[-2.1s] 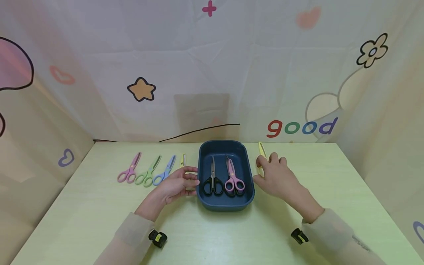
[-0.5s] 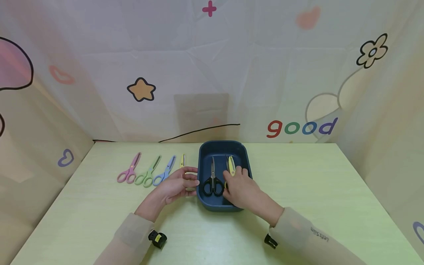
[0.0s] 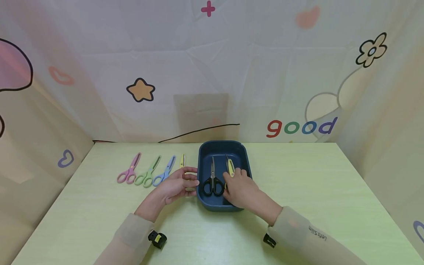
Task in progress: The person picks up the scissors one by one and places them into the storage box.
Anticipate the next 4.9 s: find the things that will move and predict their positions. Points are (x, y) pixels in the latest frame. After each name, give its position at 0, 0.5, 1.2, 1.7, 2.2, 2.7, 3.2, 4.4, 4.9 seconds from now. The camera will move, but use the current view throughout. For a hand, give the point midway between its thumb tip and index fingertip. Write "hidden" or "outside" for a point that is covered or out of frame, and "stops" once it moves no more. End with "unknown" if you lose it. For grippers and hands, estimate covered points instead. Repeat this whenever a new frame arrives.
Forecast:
right hand: (226, 182) (226, 180) (243, 159) (249, 163) (248, 167) stops

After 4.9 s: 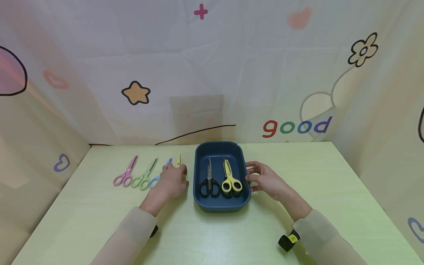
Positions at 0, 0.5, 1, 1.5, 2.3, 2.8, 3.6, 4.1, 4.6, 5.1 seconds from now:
yellow scissors: (178, 168) (180, 157) (196, 155) (210, 163) (210, 173) (211, 175) stops
left hand: (191, 175) (194, 167) (208, 166) (220, 172) (221, 174) (220, 176) (222, 176) (211, 167) (183, 169) (175, 175)

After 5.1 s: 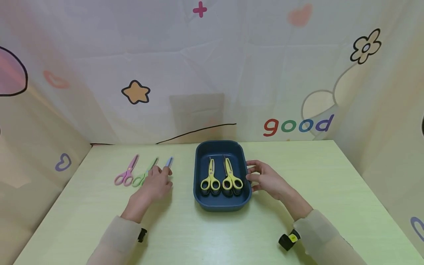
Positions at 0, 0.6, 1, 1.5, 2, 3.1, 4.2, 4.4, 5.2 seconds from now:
light blue scissors: (164, 173) (164, 173) (164, 173) (166, 172) (169, 165) (199, 161) (212, 172) stops
left hand: (176, 174) (176, 178) (175, 179) (176, 179) (180, 171) (210, 169) (222, 176) stops

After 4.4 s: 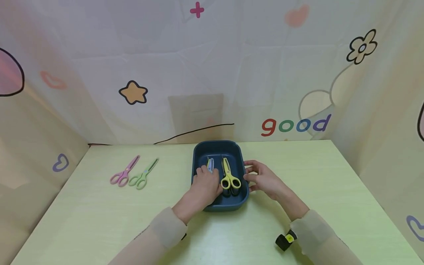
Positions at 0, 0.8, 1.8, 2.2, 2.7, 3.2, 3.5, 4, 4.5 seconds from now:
left hand: (219, 178) (219, 176) (210, 172) (193, 169) (172, 168) (160, 173) (158, 176) (162, 178) (162, 176)

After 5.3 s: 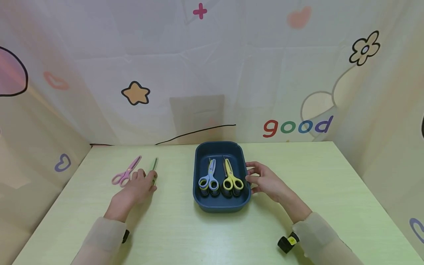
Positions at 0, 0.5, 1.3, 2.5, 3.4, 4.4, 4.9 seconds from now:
light green scissors: (152, 174) (154, 172) (168, 167) (200, 164) (212, 171) (207, 175) (206, 174)
left hand: (163, 178) (165, 177) (178, 174) (209, 173) (220, 177) (219, 174) (217, 174)

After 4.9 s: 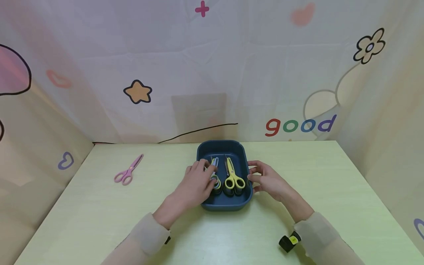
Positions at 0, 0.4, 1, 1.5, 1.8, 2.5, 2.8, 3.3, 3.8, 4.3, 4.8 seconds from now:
left hand: (219, 172) (206, 168) (175, 164) (153, 170) (148, 171) (146, 174) (148, 174) (149, 170) (148, 173) (147, 173) (152, 169)

